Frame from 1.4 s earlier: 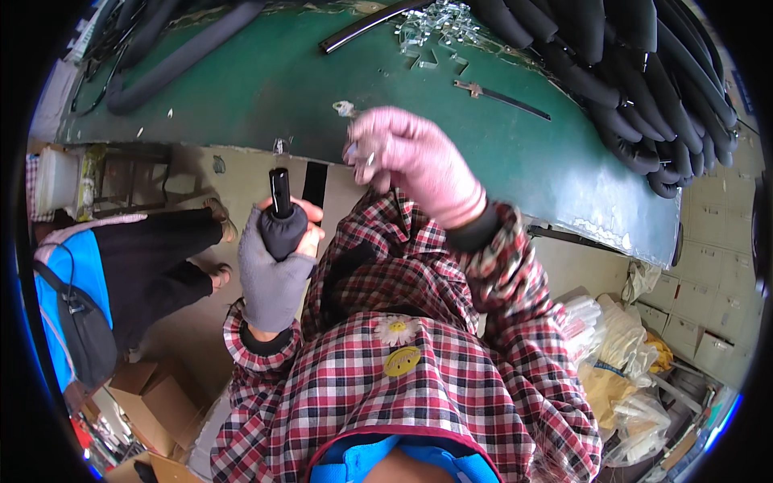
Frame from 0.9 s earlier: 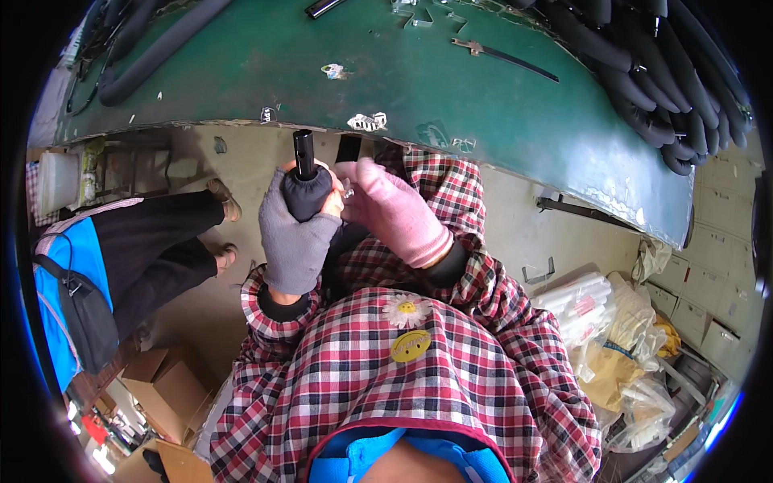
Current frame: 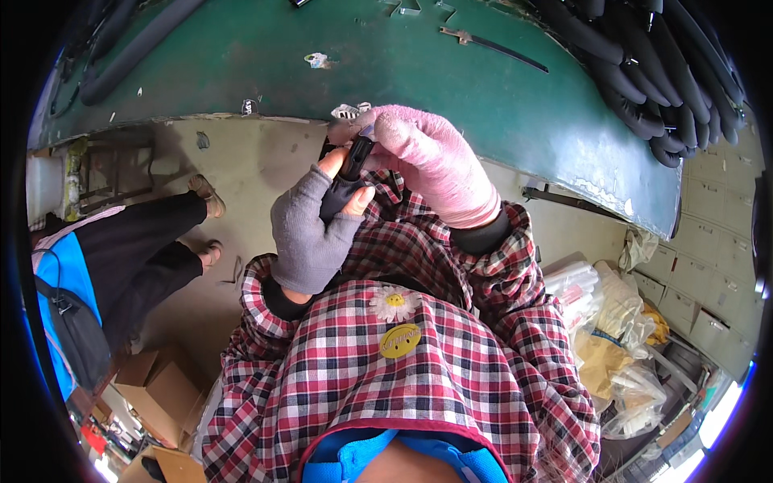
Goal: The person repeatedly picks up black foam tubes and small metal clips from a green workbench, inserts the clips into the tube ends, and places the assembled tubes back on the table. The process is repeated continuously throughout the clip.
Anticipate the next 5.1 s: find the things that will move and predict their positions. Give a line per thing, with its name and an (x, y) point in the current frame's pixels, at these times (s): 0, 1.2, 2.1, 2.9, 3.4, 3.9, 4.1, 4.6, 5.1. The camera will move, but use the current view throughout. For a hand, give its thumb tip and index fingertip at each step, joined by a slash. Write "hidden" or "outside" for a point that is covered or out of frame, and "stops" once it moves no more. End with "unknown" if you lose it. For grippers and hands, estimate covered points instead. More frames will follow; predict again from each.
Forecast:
black foam-covered tube: (342, 193) (357, 197) (339, 157) (345, 179) (350, 180) (350, 171) (337, 159) (208, 303) hidden
flat metal insertion tool: (493, 47) (493, 47) (461, 98) (408, 121) (401, 130) (390, 131) (391, 114) (488, 60) (488, 60)
small metal clip: (368, 132) (384, 146) (377, 118) (381, 138) (387, 142) hidden hidden hidden hidden
left hand: (364, 192)/(341, 149) (374, 191)/(358, 154) (358, 159)/(359, 114) (350, 180)/(362, 130) (359, 182)/(368, 131) (367, 171)/(371, 124) (343, 165)/(348, 119) (76, 351)/(75, 306) (116, 30)/outside
right hand: (388, 119)/(347, 133) (404, 125)/(358, 144) (470, 109)/(471, 101) (418, 126)/(420, 121) (411, 134)/(419, 126) (400, 130)/(414, 124) (414, 105)/(428, 108) (314, 254)/(293, 194) (602, 32)/(627, 8)

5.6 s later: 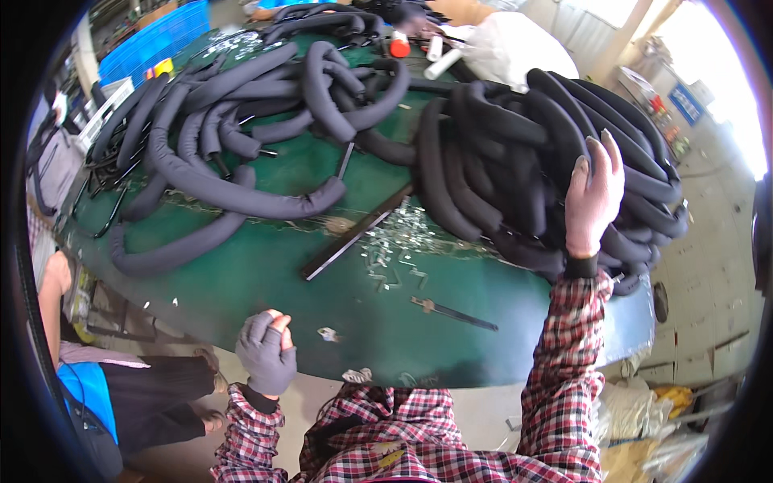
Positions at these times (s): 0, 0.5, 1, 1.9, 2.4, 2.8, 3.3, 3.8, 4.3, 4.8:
black foam-covered tube: (318, 87) (324, 75) outside (313, 435) (315, 411) (304, 392) (265, 409) (226, 439) (286, 380) (288, 393)
left hand: (286, 331)/(286, 319) (287, 337)/(286, 321) (233, 328)/(214, 305) (323, 449)/(314, 417) (331, 421)/(311, 382) (315, 398)/(299, 368) (280, 412)/(257, 381) (221, 425)/(189, 370) (304, 402)/(285, 368) (303, 397)/(283, 373)
right hand: (580, 158)/(586, 139) (329, 114)/(344, 92) (527, 208)/(510, 114) (351, 361)/(299, 375) (328, 351)/(315, 349) (386, 271)/(389, 268) (361, 380)/(367, 378) (290, 435)/(275, 400) (278, 422)/(275, 404) (361, 290)/(370, 281)

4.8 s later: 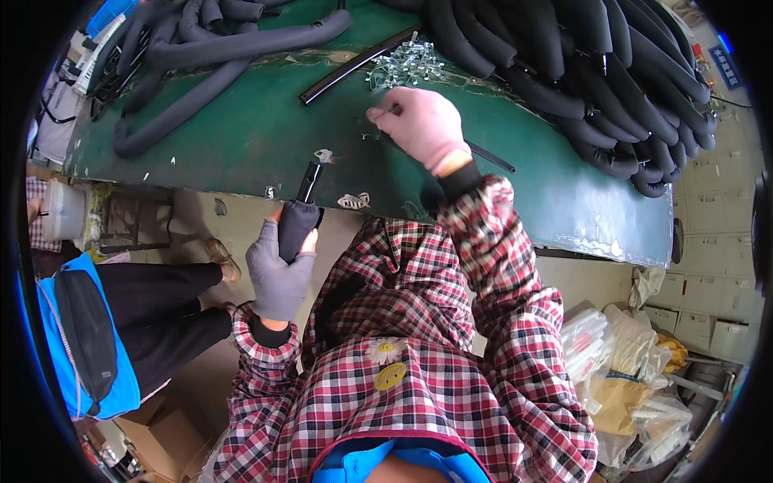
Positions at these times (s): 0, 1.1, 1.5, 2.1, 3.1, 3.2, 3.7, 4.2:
black foam-covered tube: (297, 229) (306, 233) (304, 238) (332, 247) (345, 243) (340, 241) (337, 235) (340, 244)
flat metal insertion tool: (486, 156) (486, 156) (486, 156) (486, 156) (486, 156) (486, 156) (444, 159) (451, 176)
small metal clip: (377, 126) (332, 231) (341, 216) (361, 186) (372, 202) (372, 199) (372, 192) (375, 200)
left hand: (312, 232)/(292, 205) (325, 238)/(305, 212) (322, 242)/(300, 213) (350, 253)/(324, 219) (342, 255)/(331, 218) (340, 247)/(327, 210) (341, 240)/(341, 199) (343, 247)/(345, 207)
right hand: (376, 117)/(386, 113) (337, 218)/(318, 218) (332, 225)/(309, 224) (381, 173)/(349, 179) (384, 183)/(359, 194) (390, 177)/(363, 185) (458, 159)/(457, 152) (464, 182)/(463, 173)

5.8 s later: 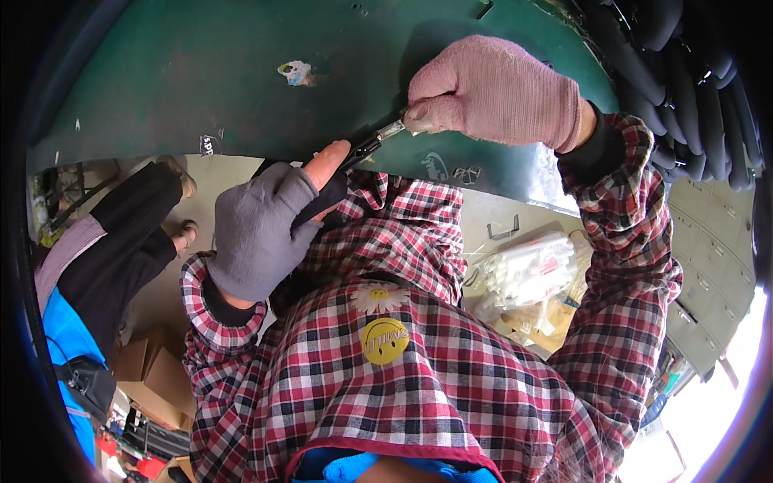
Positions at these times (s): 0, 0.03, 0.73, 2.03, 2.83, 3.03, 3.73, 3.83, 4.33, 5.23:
black foam-covered tube: (326, 196) (326, 197) (320, 186) (286, 169) (267, 180) (264, 182) (272, 177) (273, 175) (238, 159) (271, 165)
flat metal insertion tool: (401, 124) (401, 126) (379, 126) (501, 40) stops
left hand: (314, 209)/(345, 140) (313, 210)/(345, 140) (313, 196)/(340, 132) (305, 178)/(272, 117) (294, 179)/(263, 122) (293, 184)/(253, 118) (308, 178)/(276, 115) (309, 176)/(273, 115) (257, 146)/(236, 120) (287, 165)/(271, 130)
right hand: (410, 127)/(424, 114) (410, 127)/(423, 114) (385, 127)/(400, 114) (279, 238)/(271, 191) (293, 218)/(279, 180) (297, 187)/(284, 153) (287, 185)/(281, 167) (286, 180)/(288, 165) (258, 236)/(253, 183) (456, 4)/(459, 1)

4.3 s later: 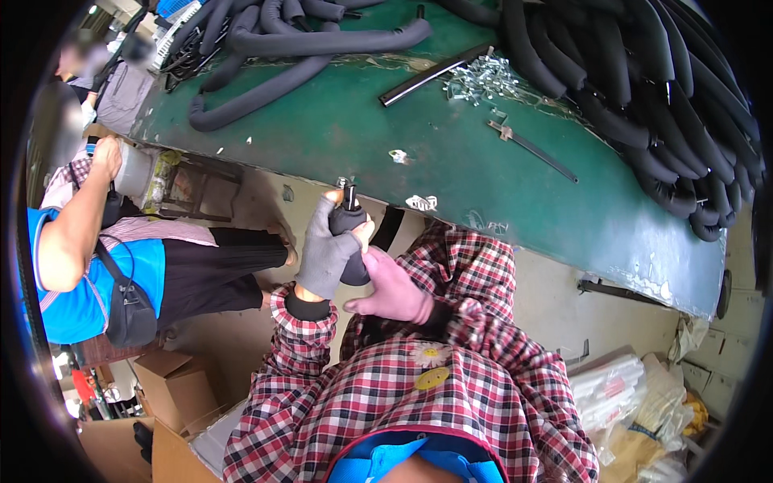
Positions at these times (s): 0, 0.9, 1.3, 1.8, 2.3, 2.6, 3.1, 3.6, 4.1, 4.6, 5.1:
black foam-covered tube: (349, 229) (372, 240) (355, 232) (365, 229) (365, 223) (367, 230) (381, 234) (379, 236) (386, 234) (418, 242) (424, 239)
small metal clip: hidden (504, 113) (482, 166) (400, 214) (399, 217) (417, 204) (410, 222) (421, 219) (433, 215) (436, 201) (431, 194)
left hand: (365, 223)/(351, 201) (385, 243)/(376, 214) (374, 241)/(365, 207) (388, 234)/(373, 201) (393, 225)/(374, 192) (391, 231)/(373, 201) (404, 235)/(386, 199) (399, 239)/(386, 203) (409, 239)/(391, 200) (428, 243)/(421, 206) (429, 238)/(428, 203)
right hand: (351, 292)/(356, 252) (509, 120)/(512, 116) (492, 141)/(486, 148) (409, 217)/(408, 208) (407, 217)/(403, 210) (443, 201)/(438, 204) (430, 220)/(420, 222) (424, 224)/(401, 213) (443, 215)/(425, 205) (450, 195)/(427, 196) (451, 197)/(428, 193)

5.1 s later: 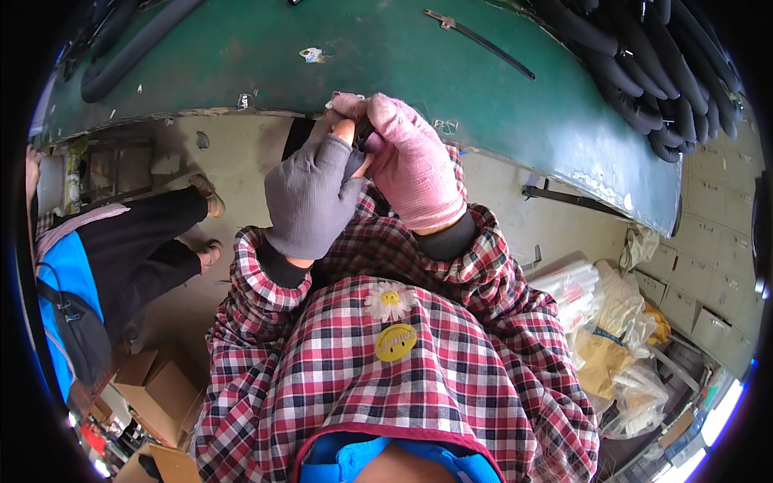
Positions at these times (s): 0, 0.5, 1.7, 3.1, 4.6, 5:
black foam-covered tube: (354, 163) (327, 141) (349, 167) (333, 154) hidden hidden
flat metal insertion tool: (482, 41) (467, 31) (401, 112) (384, 114) (483, 29) hidden
small metal clip: (356, 103) (351, 99) (374, 128) hidden hidden hidden
left hand: (360, 160)/(353, 115) (342, 143)/(337, 95) (352, 174)/(355, 117) (339, 162)/(345, 115) (275, 79)/(268, 51) (276, 87)/(271, 61)
right hand: (384, 103)/(351, 103) (475, 42)/(477, 28) (421, 116)/(415, 109) (412, 102)/(426, 105) unknown

